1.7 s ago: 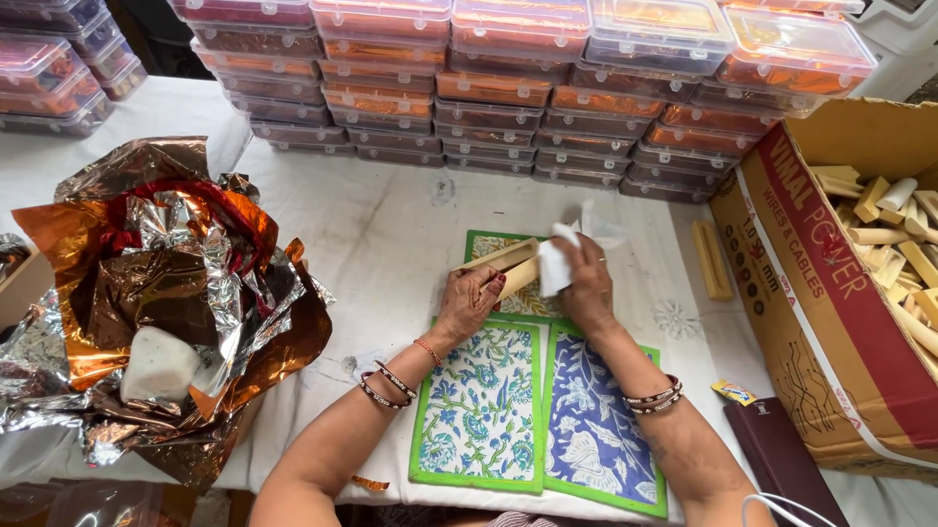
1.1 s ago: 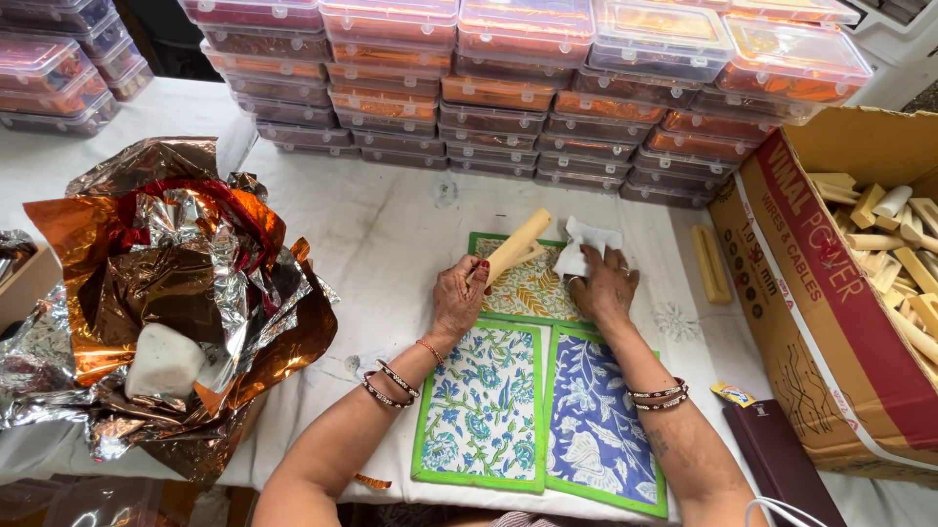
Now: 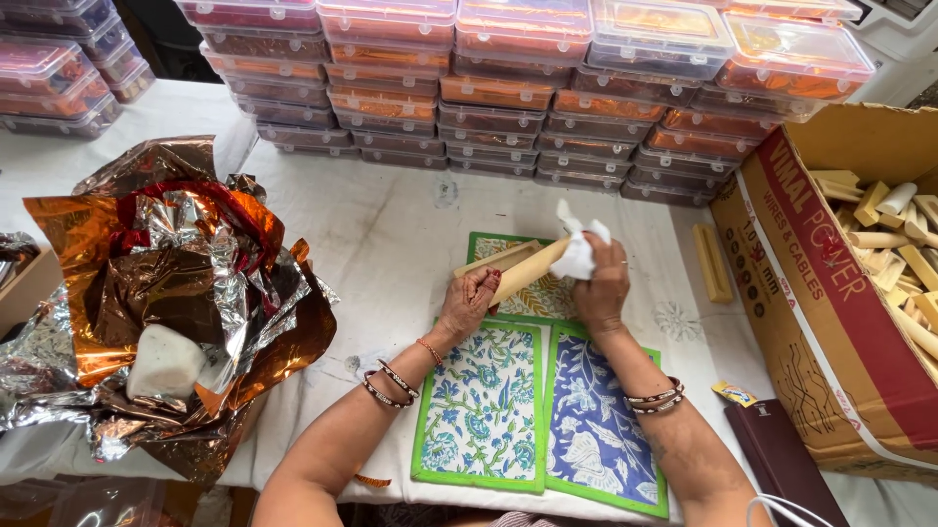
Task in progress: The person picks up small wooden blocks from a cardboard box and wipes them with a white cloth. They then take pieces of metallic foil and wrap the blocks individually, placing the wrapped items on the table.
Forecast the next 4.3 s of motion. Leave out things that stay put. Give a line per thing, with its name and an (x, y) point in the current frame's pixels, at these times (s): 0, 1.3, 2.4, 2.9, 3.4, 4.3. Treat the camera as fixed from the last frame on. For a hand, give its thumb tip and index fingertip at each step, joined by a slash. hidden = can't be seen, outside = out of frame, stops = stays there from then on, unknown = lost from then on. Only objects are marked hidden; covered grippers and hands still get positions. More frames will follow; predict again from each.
white wiping cloth: (577, 249) (564, 254) (548, 258) (501, 284) (569, 249) (591, 247)
rounded wooden block: (526, 271) (513, 285) (510, 283) (514, 278) (519, 273) (518, 253)
grooved wooden block: (497, 261) (508, 259) (519, 298) (525, 298) stops
left hand: (498, 273)/(498, 288) (495, 281)/(481, 254) (509, 296)/(507, 275) (502, 299)/(503, 296) (504, 279)/(502, 283) (489, 267)/(494, 264)
right hand: (582, 260)/(586, 233) (580, 287)/(571, 247) (558, 293)/(548, 255) (520, 303)/(504, 273) (584, 281)/(577, 240) (589, 253)/(630, 219)

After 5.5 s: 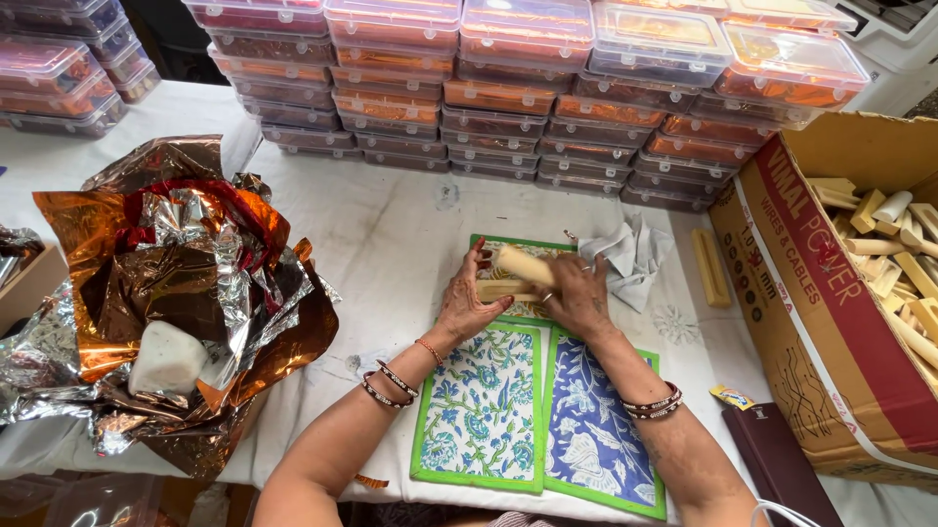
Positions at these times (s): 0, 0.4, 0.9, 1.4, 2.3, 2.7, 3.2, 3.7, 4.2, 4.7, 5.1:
rounded wooden block: (531, 269) (516, 292) (517, 288) (513, 286) stops
copper-brown and silver foil sheet: (164, 284) (164, 284) (164, 284) (164, 284) (164, 284) (164, 284) (180, 284) (192, 280) (193, 267) (141, 268) (64, 245)
left hand: (513, 299)/(479, 238) (512, 306)/(505, 284) (506, 299)/(508, 276) (499, 295)/(503, 275) (353, 238)/(355, 227) (235, 250)/(170, 228) (256, 288)/(233, 252) (167, 305)/(142, 274) (138, 285)/(123, 275) (36, 251)/(19, 265) (107, 275)/(77, 285)
right hand: (542, 280)/(549, 252) (526, 304)/(518, 278) (525, 297)/(520, 270) stops

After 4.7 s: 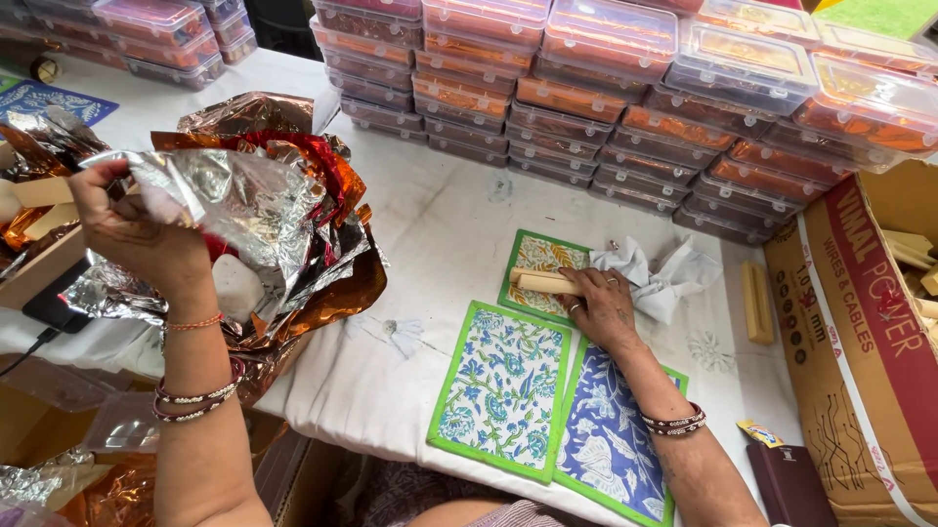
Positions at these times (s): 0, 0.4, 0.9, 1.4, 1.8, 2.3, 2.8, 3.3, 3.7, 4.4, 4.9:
rounded wooden block: (550, 284) (551, 283) (557, 285) (554, 285) (552, 285) (549, 285) (550, 284) hidden hidden (640, 245) (644, 241)
grooved wooden block: (542, 275) (544, 276) (552, 277) (549, 277) (547, 277) (544, 277) (547, 276) hidden hidden (635, 246) (639, 242)
copper-brown and silver foil sheet: (227, 202) (177, 165) (443, 269) (524, 295) (526, 246) (489, 229) (527, 252) (535, 268) (535, 275) (546, 263) (564, 244)
left hand: (155, 166)/(140, 175) (216, 193)/(189, 198) (496, 359)/(501, 345) (554, 357)/(559, 345) (528, 250)/(527, 217) (497, 278)/(485, 237) (517, 243)/(514, 242) (501, 205)/(508, 205) (485, 227)/(467, 189) (543, 315)/(546, 307) (523, 284)/(541, 278)
right hand: (562, 300)/(564, 269) (563, 300)/(564, 269) (566, 300)/(567, 269) (575, 341)/(564, 279) (564, 301)/(569, 265) (564, 299)/(564, 268) (563, 300)/(564, 269) (577, 305)/(573, 283) (569, 304)/(574, 275) (642, 267)/(658, 252) (643, 261)/(663, 250)

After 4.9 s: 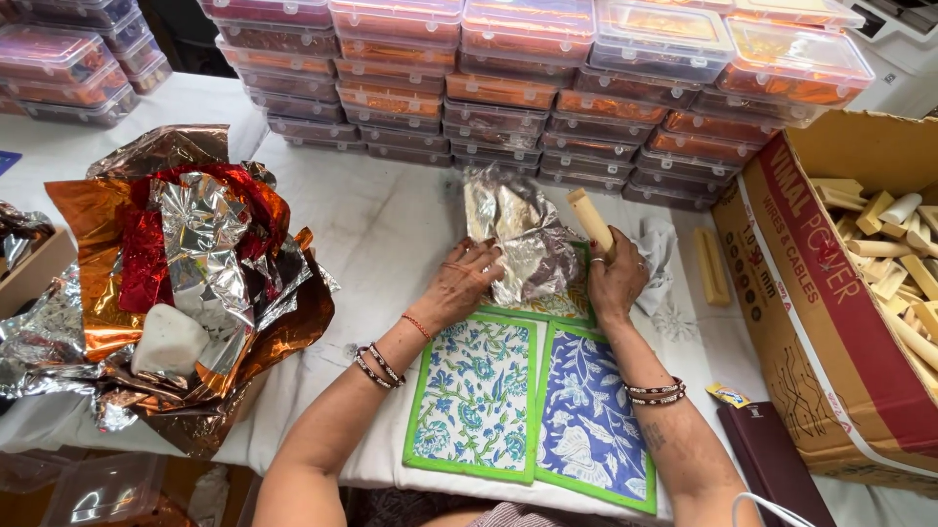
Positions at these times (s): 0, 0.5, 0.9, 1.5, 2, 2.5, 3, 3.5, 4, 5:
rounded wooden block: (592, 222) (546, 239) (540, 244) (525, 254) (523, 281) (516, 279) (516, 275) hidden hidden hidden
grooved wooden block: (588, 224) (543, 243) (537, 249) (523, 258) (523, 287) (516, 284) (516, 279) hidden hidden hidden
copper-brown and silver foil sheet: (516, 237) (517, 217) (513, 221) (518, 240) (517, 241) (520, 240) (512, 240) (513, 248) stops
left hand: (481, 284)/(498, 275) (511, 303)/(511, 292) (495, 288)/(493, 278) (506, 304)/(505, 301) (500, 315)/(509, 292) (496, 303)/(496, 296) (486, 278)/(489, 276) (482, 268)/(486, 261) (482, 266)/(486, 260) (485, 288)/(499, 270)
right hand: (594, 243)/(612, 229) (561, 257)/(575, 233) (551, 265)/(559, 240) (542, 271)/(549, 242) (524, 299)/(520, 269) (529, 295)/(525, 266) (527, 283)/(528, 264) (542, 274)/(539, 267) (548, 268)/(547, 264) (580, 253)/(582, 259)

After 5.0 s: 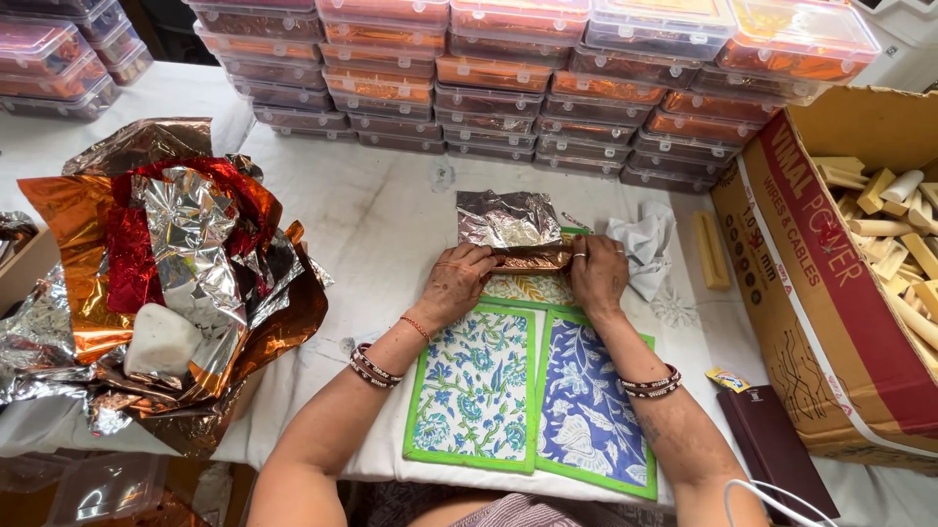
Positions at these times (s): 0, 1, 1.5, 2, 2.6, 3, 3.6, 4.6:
copper-brown and silver foil sheet: (511, 237) (508, 246) (507, 250) (510, 252) (510, 260) (508, 257) (510, 265) (507, 267)
right hand: (577, 239)/(579, 246) (536, 261)/(531, 253) (532, 275)/(524, 255) (531, 265)/(529, 241) (537, 267)/(530, 257) (530, 277)/(523, 252) (541, 270)/(530, 253) (532, 269)/(524, 254)

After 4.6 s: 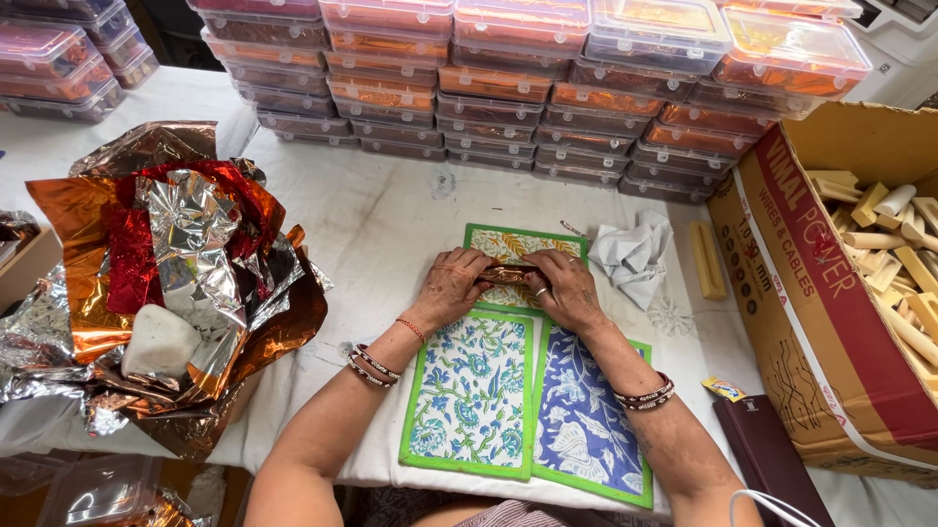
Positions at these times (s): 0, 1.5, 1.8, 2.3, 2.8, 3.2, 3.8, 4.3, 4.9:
copper-brown and silver foil sheet: (507, 272) (508, 271) (503, 260) (578, 213) (674, 236) (681, 252) stops
left hand: (483, 287)/(490, 261) (486, 280)/(493, 254) (478, 273)/(476, 242) (477, 278)/(480, 248) (476, 279)/(478, 262) stops
right hand: (532, 275)/(524, 260) (522, 290)/(521, 259) (534, 283)/(527, 252) (592, 241)/(608, 218) (670, 268)/(691, 254) (693, 262)/(713, 250) (925, 295)/outside (910, 323)/outside (873, 319)/(888, 322)

